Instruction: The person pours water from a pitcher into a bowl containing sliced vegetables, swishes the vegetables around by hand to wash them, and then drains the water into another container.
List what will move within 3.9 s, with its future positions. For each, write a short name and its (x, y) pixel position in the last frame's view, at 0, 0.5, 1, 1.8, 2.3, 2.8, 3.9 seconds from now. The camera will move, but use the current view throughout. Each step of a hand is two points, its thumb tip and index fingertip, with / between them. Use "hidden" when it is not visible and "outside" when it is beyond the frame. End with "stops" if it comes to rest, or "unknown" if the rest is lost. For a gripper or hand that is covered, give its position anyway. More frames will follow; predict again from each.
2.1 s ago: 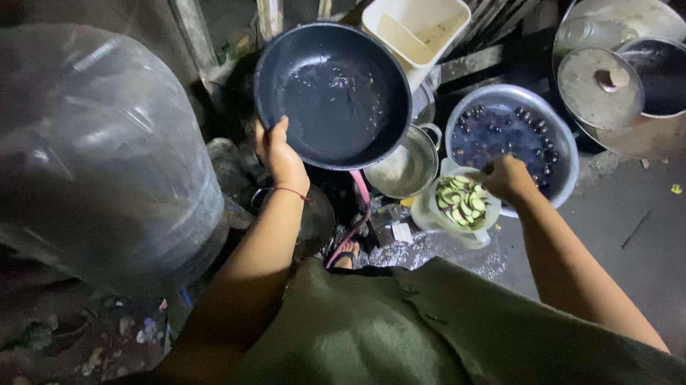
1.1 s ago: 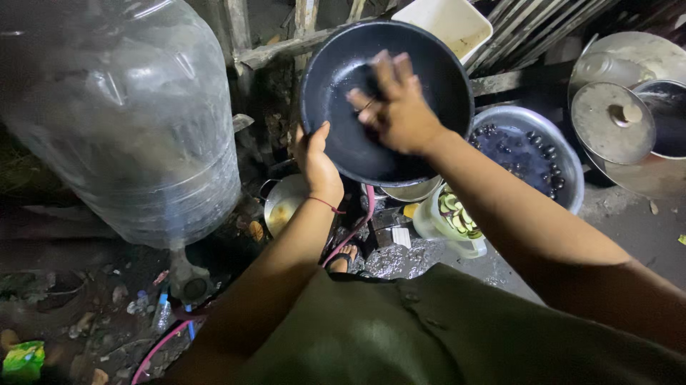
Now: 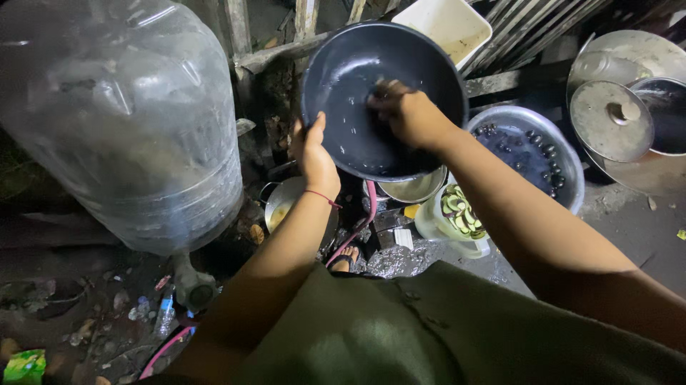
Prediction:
black round pan: (384, 102) (394, 107) (380, 102) (398, 100) (396, 102) (395, 103) (400, 99)
left hand: (319, 113)/(315, 101) (328, 117)/(323, 104) (315, 112)/(312, 100) (331, 107)/(331, 93) stops
right hand: (385, 116)/(371, 103) (387, 101)/(379, 75) (400, 109)/(400, 104) (394, 93)/(391, 77) (399, 102)/(388, 95) (415, 110)/(391, 109) (390, 112)/(390, 98)

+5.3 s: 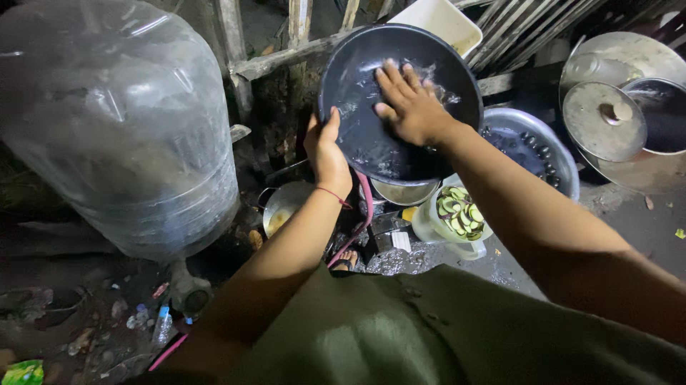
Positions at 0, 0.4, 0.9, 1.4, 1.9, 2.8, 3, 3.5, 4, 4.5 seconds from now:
black round pan: (400, 104) (369, 117) (319, 114) (301, 116) (339, 125) (360, 177) (364, 183) (368, 183) (373, 191) (363, 203)
pink hose: (369, 214) (369, 214) (369, 214) (369, 214) (376, 260) outside outside outside outside outside
white faucet knob: (194, 297) (194, 297) (194, 297) (194, 297) (194, 297) (201, 229) (223, 230) (228, 230) (221, 234) (221, 251)
left hand: (331, 110)/(332, 98) (314, 126)/(316, 116) (289, 134)/(308, 123) (289, 150)/(303, 142) (295, 156)/(280, 148) (248, 202)/(250, 184) (274, 217)/(275, 197) (270, 201)/(270, 187) (280, 215)/(253, 183) (320, 224)/(297, 204)
right hand: (373, 112)/(365, 79) (413, 109)/(399, 90) (439, 112)/(441, 120) (358, 168)/(361, 161) (404, 173)/(405, 177) (393, 221)/(395, 228) (396, 225)/(397, 231) (400, 232)/(401, 235) (406, 239)/(408, 243) (409, 247)/(411, 256)

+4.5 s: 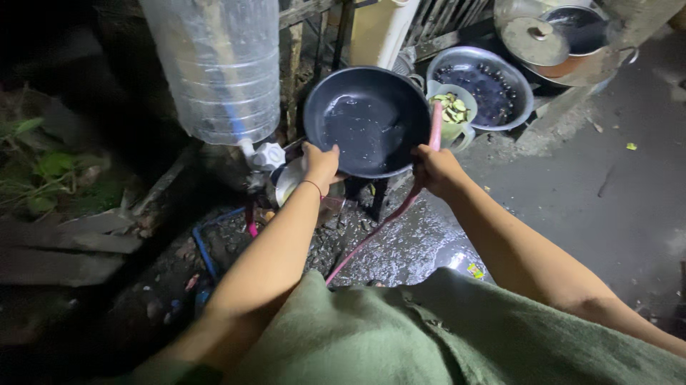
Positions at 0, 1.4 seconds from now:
black round pan: (367, 121) (371, 90)
pink hose: (408, 201) (408, 223)
left hand: (335, 147)/(311, 140) (342, 137)/(311, 124)
right hand: (413, 148)/(417, 157) (375, 153)/(370, 137)

